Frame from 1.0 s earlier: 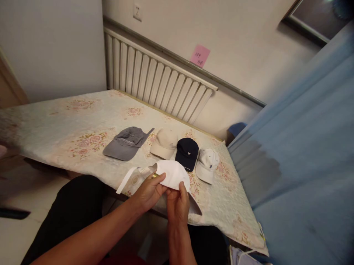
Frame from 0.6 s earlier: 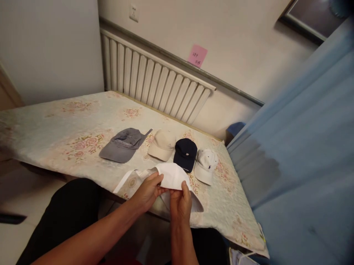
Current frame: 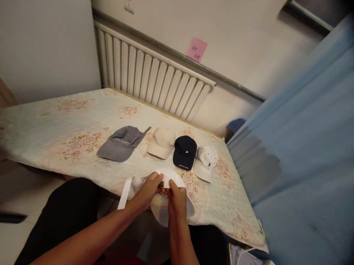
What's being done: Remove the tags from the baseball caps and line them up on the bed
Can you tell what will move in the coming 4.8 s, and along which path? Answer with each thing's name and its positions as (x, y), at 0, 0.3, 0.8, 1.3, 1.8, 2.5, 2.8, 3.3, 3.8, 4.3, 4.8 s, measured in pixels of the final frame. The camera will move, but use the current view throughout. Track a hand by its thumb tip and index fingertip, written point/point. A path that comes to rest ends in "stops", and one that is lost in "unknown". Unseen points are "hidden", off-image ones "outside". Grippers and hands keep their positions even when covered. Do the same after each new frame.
left hand: (167, 175)/(164, 182) (159, 187)/(159, 192) (136, 176)/(134, 164) (152, 175)/(158, 174) (161, 171)/(161, 175) (163, 173)/(159, 176) stops
right hand: (170, 180)/(166, 183) (176, 176)/(175, 184) (181, 171)/(180, 174) (180, 166)/(179, 169) (174, 165)/(175, 171) (173, 166)/(175, 171) (172, 168)/(175, 173) (171, 169)/(173, 175) (170, 170)/(171, 175) (168, 171)/(169, 174) (168, 171)/(169, 175)

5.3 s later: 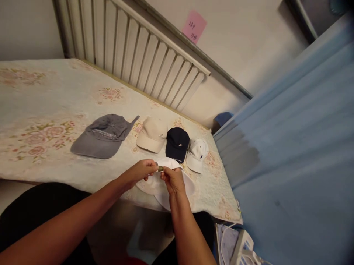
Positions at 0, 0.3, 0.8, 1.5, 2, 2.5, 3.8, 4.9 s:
white baseball cap with black CK logo: (163, 182) (160, 177) (156, 174) (154, 176) stops
left hand: (159, 168)/(156, 172) (156, 163)/(154, 166) (152, 162)/(150, 164) (149, 161)/(147, 163) stops
right hand: (163, 167)/(166, 169) (160, 162)/(162, 164) (154, 160)/(155, 161) (153, 161)/(156, 160) (152, 161)/(155, 161) (152, 161)/(154, 163) (151, 163)/(154, 162) (150, 163)/(151, 162)

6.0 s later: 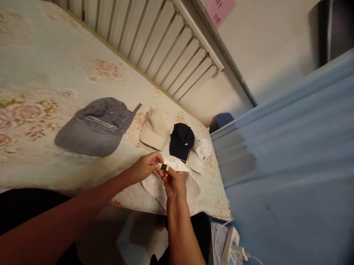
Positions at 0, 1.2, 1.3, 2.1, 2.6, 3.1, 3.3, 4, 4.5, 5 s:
left hand: (162, 166)/(162, 163) (162, 171)/(166, 169) (163, 171)/(166, 169) (160, 162)/(161, 162) (156, 169)/(153, 165) (156, 183)/(159, 164) (154, 184)/(158, 170) (150, 185)/(158, 177) (156, 177)/(155, 171) (152, 174)/(153, 170)
right hand: (165, 166)/(168, 169) (169, 168)/(169, 169) (169, 167)/(170, 168) (180, 170)/(178, 176) (167, 173)/(166, 176) (170, 168)/(168, 167) (162, 172)/(158, 168) (153, 181)/(144, 171) (159, 176)/(159, 167) (178, 167)/(175, 165)

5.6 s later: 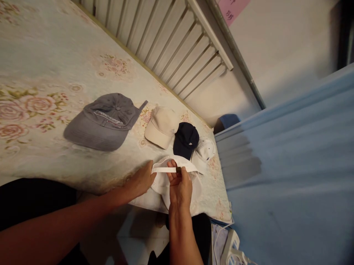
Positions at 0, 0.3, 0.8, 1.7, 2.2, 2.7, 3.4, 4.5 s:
left hand: (155, 172)/(155, 167) (154, 171)/(154, 166) (156, 170)/(155, 164) (155, 171)/(154, 166) (156, 168)/(156, 165) (153, 165)/(154, 165) (152, 165)/(151, 164) (166, 175)/(168, 166)
right hand: (182, 166)/(179, 164) (184, 166)/(179, 164) (178, 164)/(176, 162) (180, 166)/(177, 164) (174, 165)/(170, 162) (149, 179)/(153, 164) (166, 208)/(169, 193) (191, 206)/(191, 213)

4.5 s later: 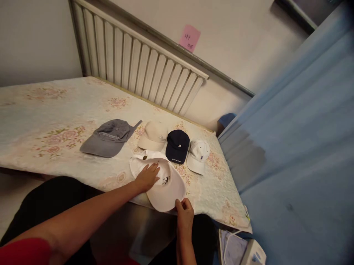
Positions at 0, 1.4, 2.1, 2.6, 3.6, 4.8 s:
white baseball cap with black CK logo: (159, 179) (161, 172) (162, 172) (159, 170) (158, 173) (155, 190)
left hand: (158, 176)/(160, 169) (158, 179)/(156, 169) (158, 182)/(159, 170) (152, 182)/(153, 172) (143, 172)/(146, 176) (142, 174)/(151, 172)
right hand: (178, 200)/(180, 208) (174, 186)/(171, 191) (160, 183)/(157, 191) (166, 180)/(160, 188) (174, 177)/(171, 183) (175, 192)/(176, 184)

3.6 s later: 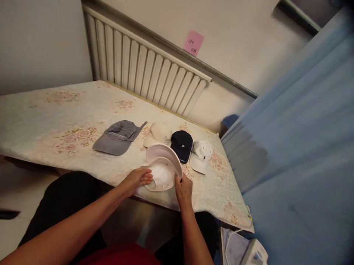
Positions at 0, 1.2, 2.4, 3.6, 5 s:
white baseball cap with black CK logo: (163, 170) (160, 185) (160, 197) (157, 209) (160, 184)
left hand: (149, 169)/(152, 173) (149, 170)/(157, 169) (142, 166)/(153, 165) (144, 179)/(148, 177) (151, 161)/(156, 158)
right hand: (178, 175)/(175, 180) (179, 188)/(180, 181) (182, 195)/(180, 188) (187, 192)/(185, 194) (183, 172)/(182, 171)

